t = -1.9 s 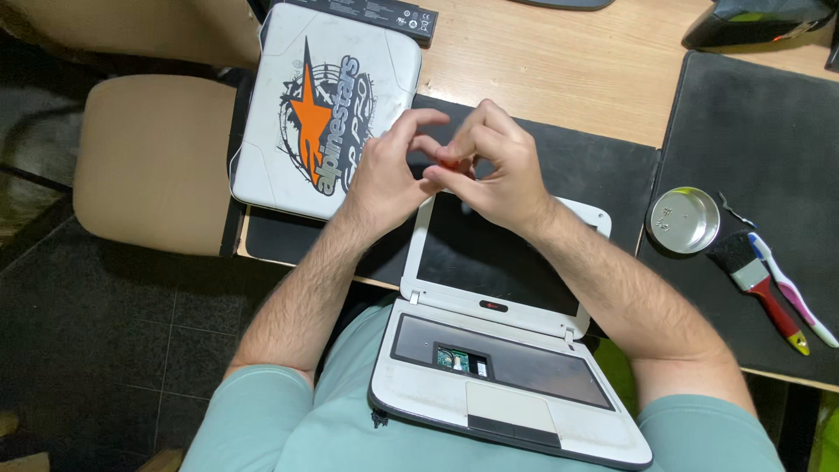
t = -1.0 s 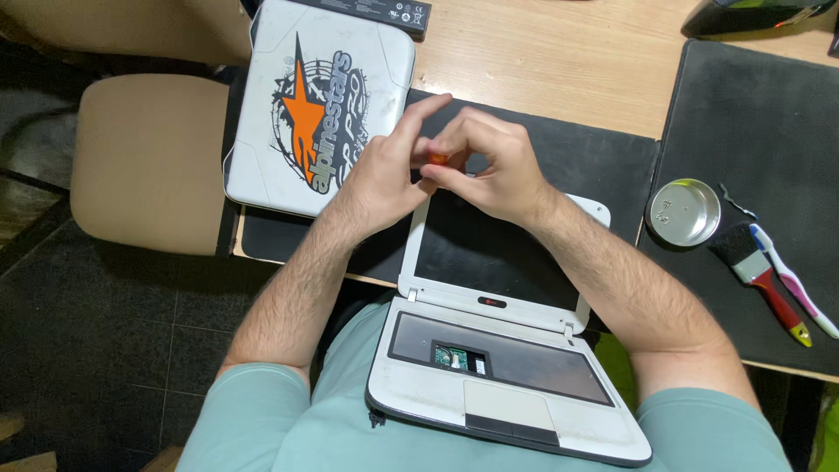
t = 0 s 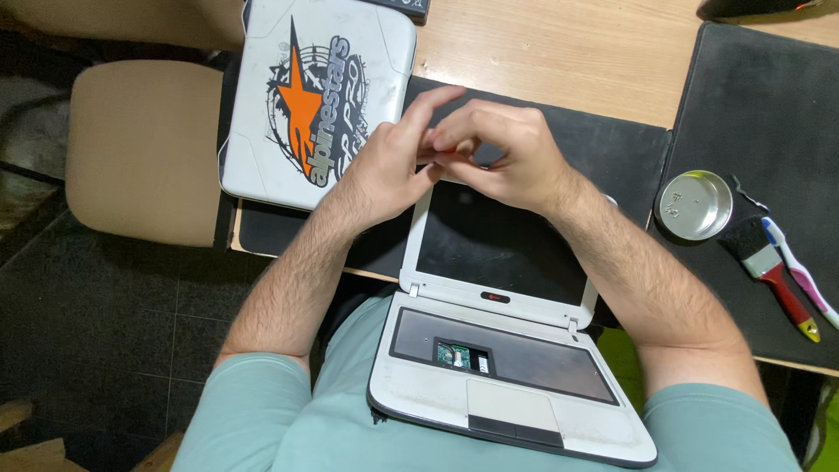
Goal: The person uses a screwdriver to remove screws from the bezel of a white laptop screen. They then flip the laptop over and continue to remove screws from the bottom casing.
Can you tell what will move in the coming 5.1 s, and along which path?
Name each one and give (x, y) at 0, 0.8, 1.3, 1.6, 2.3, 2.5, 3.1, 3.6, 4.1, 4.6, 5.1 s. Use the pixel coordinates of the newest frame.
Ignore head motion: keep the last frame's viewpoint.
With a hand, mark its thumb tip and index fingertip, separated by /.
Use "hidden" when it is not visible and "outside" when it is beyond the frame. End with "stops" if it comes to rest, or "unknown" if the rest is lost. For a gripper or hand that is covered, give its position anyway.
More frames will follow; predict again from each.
red and orange screwdriver: (434, 148) (441, 144) (443, 146) (449, 141) (507, 159) (581, 188) (756, 208) (747, 205) (769, 210) (791, 209) (705, 198)
left hand: (448, 165)/(458, 91) (448, 153)/(442, 149) (443, 158)/(443, 154) (447, 158)/(441, 156) (474, 192)/(470, 170) (502, 229)/(501, 178) (515, 218)/(511, 217) (514, 220)/(508, 222) (515, 220)/(508, 225) (547, 231)/(538, 229) (606, 208)/(610, 198)
right hand: (431, 159)/(442, 147) (435, 146)/(438, 140) (434, 151)/(448, 143) (435, 153)/(463, 143) (482, 172)/(501, 136) (559, 193)/(577, 168) (756, 198)/(784, 198) (747, 195)/(777, 196) (775, 197)/(803, 200) (817, 201)/(831, 200) (727, 189)/(736, 179)

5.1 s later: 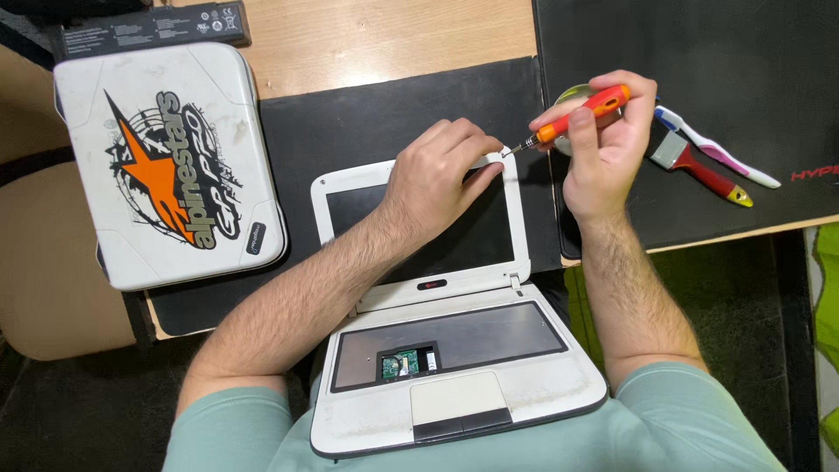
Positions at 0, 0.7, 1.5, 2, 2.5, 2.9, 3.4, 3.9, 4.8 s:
red and orange screwdriver: (572, 119) (563, 125) (554, 135) (563, 125) (551, 126) (542, 127) (540, 127) (514, 146) (514, 142)
left hand: (497, 160)/(494, 150) (492, 157)/(488, 161) (488, 156)/(488, 161) (477, 156)/(475, 165) (467, 166)/(476, 164) (472, 167)/(475, 168) (475, 174)/(482, 163) stops
right hand: (584, 104)/(594, 90) (569, 113)/(584, 103) (536, 140)/(585, 68) (549, 122)/(612, 64) (536, 126)/(575, 82) (528, 130)/(561, 86) (522, 130)/(554, 83) (528, 141)/(529, 141) (522, 133)/(540, 124)

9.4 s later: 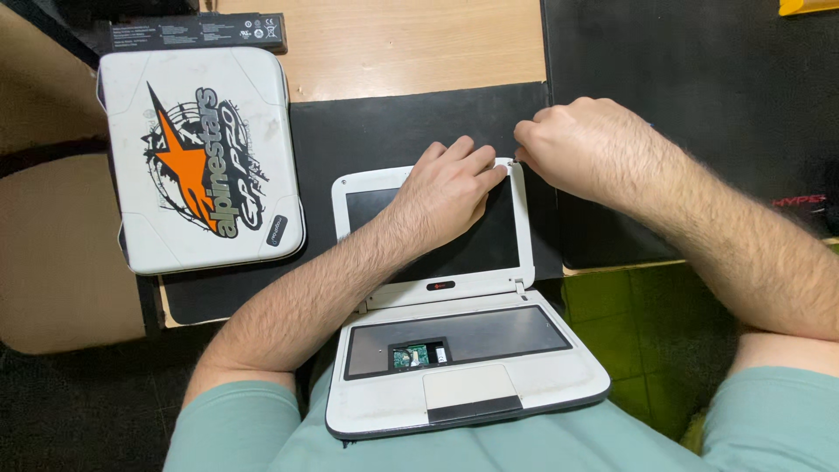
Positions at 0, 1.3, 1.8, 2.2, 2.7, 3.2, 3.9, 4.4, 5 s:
red and orange screwdriver: (519, 159) (597, 131) (637, 130) (626, 133) (624, 134) (630, 131) (356, 256) (367, 261) (364, 265)
small white laptop: (444, 300) (443, 300) (444, 303) (443, 303) (441, 303) (443, 301) (421, 304) (421, 305) (429, 300)
left hand: (484, 190)/(498, 174) (495, 200)/(502, 169) (499, 207)/(503, 170) (497, 211)/(503, 171) (497, 214)/(501, 171) (480, 231)/(494, 175) (339, 290)/(333, 271) (340, 304)/(343, 302) (341, 302)/(354, 303)
right hand: (533, 150)/(540, 144) (581, 140)/(588, 133) (616, 123)/(647, 120) (609, 129)/(639, 120) (605, 128)/(638, 122) (609, 121)/(649, 114) (343, 275)/(345, 259) (355, 280)/(355, 262) (353, 283)/(351, 269)

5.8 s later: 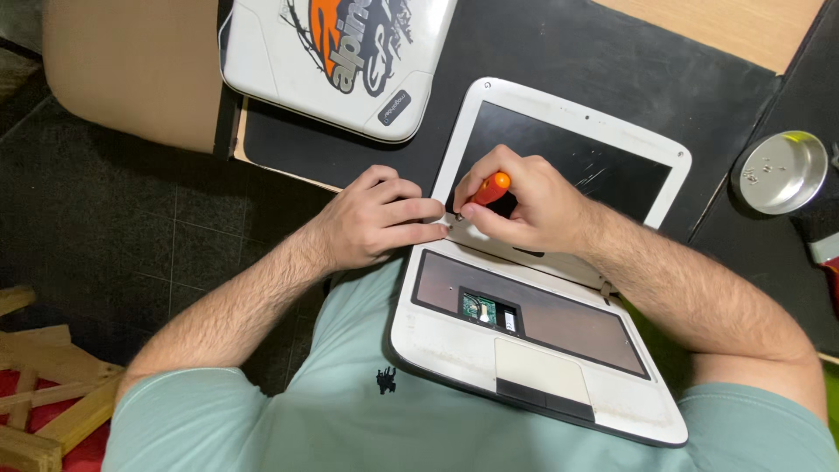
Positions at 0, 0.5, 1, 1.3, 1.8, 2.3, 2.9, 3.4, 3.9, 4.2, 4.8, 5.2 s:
red and orange screwdriver: (486, 194) (482, 201) (451, 235) hidden hidden hidden hidden hidden hidden hidden hidden hidden
left hand: (424, 237)/(444, 230) (430, 235)/(444, 230) (432, 239)/(438, 233) (425, 238)/(437, 235) (431, 242)/(433, 233) (431, 241)/(437, 232) (431, 244)/(431, 234) (430, 241)/(430, 233) stops
right hand: (462, 208)/(468, 191) (460, 213)/(466, 198) (451, 241)/(466, 250) (488, 264)/(490, 250) (474, 270)/(479, 239) (473, 250)/(490, 233) (467, 252)/(476, 231) (472, 251)/(470, 236) (473, 251)/(469, 238) (467, 257)/(463, 242) (471, 244)/(467, 236) (469, 242)/(463, 235)

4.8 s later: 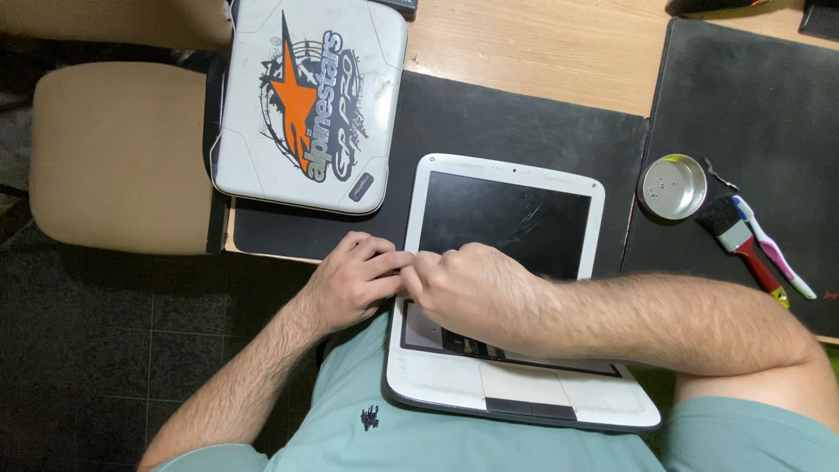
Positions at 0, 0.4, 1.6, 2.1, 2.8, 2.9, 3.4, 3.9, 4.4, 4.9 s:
red and orange screwdriver: hidden hidden hidden hidden hidden hidden hidden hidden (484, 286) (699, 366)
left hand: (409, 288)/(404, 285) (409, 284)/(402, 286) (399, 277)/(404, 280) (402, 275)/(405, 276) (402, 277)/(404, 277) (401, 278)/(400, 279) (404, 281)/(403, 277) (403, 280)/(402, 278) (395, 313)/(417, 277) (402, 332)/(404, 309)
right hand: (444, 285)/(439, 279) (442, 285)/(436, 280) (439, 275)/(438, 277) (443, 279)/(441, 275) (439, 285)/(439, 281) (433, 282)/(428, 275) (439, 286)/(428, 279) (441, 287)/(435, 279) (486, 294)/(500, 291) (668, 428)/(668, 369)

